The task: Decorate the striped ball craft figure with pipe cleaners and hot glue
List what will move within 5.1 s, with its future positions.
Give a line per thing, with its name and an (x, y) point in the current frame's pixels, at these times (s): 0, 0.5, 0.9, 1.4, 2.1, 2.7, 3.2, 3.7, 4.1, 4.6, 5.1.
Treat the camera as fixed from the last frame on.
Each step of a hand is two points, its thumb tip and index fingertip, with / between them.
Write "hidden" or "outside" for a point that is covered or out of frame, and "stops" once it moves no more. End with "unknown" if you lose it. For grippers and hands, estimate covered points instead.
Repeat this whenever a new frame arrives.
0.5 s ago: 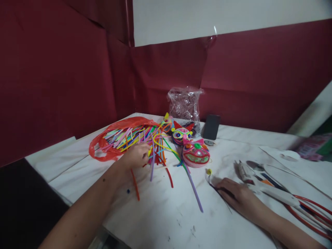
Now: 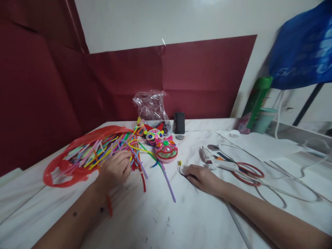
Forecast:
bent yellow pipe cleaner: (130, 144) (129, 148) (129, 148) (130, 151) (126, 156) (124, 157) (105, 139) (108, 148) (112, 149) stops
orange pipe cleaner: (109, 204) (109, 204) (109, 204) (109, 204) (109, 204) (109, 204) (109, 204) (109, 204) (109, 204) (114, 197) (113, 189)
left hand: (127, 163)/(129, 165) (122, 150)/(122, 155) (123, 170)/(127, 161) (125, 159)/(131, 154) (121, 168)/(131, 164) (124, 171)/(123, 171) (104, 148)/(103, 149) (90, 160)/(93, 163) (134, 171)/(130, 171) (119, 170)/(118, 171) (81, 165)/(81, 164)

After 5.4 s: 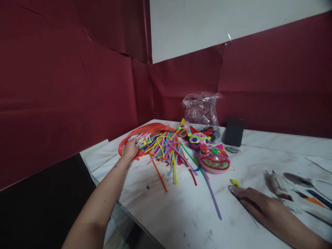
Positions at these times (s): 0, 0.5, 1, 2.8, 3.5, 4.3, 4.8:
long yellow pipe cleaner: hidden hidden hidden (141, 149) (160, 160) (185, 175) (188, 176)
small yellow-tipped craft piece with dark stem: (234, 183) (234, 183) (234, 183) (234, 183) (236, 180) (234, 178) (236, 176)
left hand: (139, 147)/(138, 145) (136, 144)/(137, 144) (136, 143)/(139, 143) (134, 152)/(134, 156) unknown
right hand: (241, 201)/(234, 197) (243, 197)/(235, 195) (244, 196)/(239, 199) (242, 196)/(234, 196) (250, 192)/(245, 194) (254, 193)/(246, 192) (255, 184)/(244, 176)

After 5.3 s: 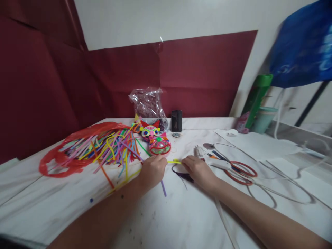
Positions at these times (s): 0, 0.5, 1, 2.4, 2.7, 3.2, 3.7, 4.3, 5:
long yellow pipe cleaner: (138, 174) (139, 177) (135, 172) (140, 173) (142, 180) (140, 173) (141, 181) (138, 184) (138, 185)
left hand: (163, 162)/(163, 168) (172, 165)/(171, 173) (168, 164)/(168, 170) (171, 165)/(172, 170) (172, 163)/(173, 169) (172, 167)/(171, 171) (173, 163)/(173, 166) (172, 166)/(173, 170) (173, 166)/(172, 169)
right hand: (184, 163)/(183, 168) (180, 162)/(180, 167) (180, 166)/(178, 169) (180, 164)/(180, 169) (178, 160)/(178, 165) (178, 167)/(178, 171) (179, 162)/(180, 166) (179, 166)/(177, 169) (176, 162)/(176, 167)

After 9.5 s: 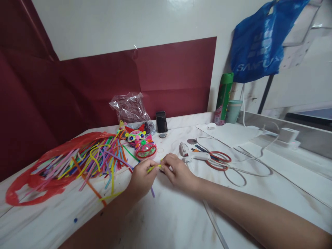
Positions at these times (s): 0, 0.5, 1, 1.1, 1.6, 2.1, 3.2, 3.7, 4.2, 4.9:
long yellow pipe cleaner: (122, 192) (123, 191) (121, 187) (122, 190) (124, 190) (124, 187) (125, 186) (125, 190) (125, 183) (125, 191)
left hand: (156, 168)/(157, 170) (156, 167)/(157, 172) (157, 170)/(156, 176) (157, 168)/(156, 175) (156, 166)/(156, 170) (155, 170)/(157, 175) (156, 168)/(157, 173) (156, 167)/(156, 170) (155, 171)/(156, 179) (156, 166)/(156, 169)

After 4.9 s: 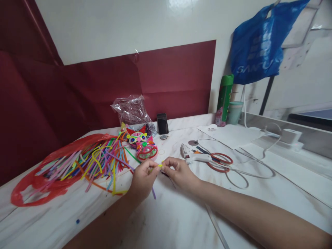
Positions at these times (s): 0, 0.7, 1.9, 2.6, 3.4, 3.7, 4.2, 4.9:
long yellow pipe cleaner: (127, 192) (127, 186) (124, 188) (129, 184) (127, 187) (131, 178) (130, 185) (129, 184)
left hand: (158, 167)/(157, 170) (157, 170)/(158, 175) (158, 168)/(158, 171) (157, 172)/(158, 178) (157, 168)/(157, 172) (157, 171)/(159, 177) (158, 168)/(158, 171) (159, 168)/(158, 172)

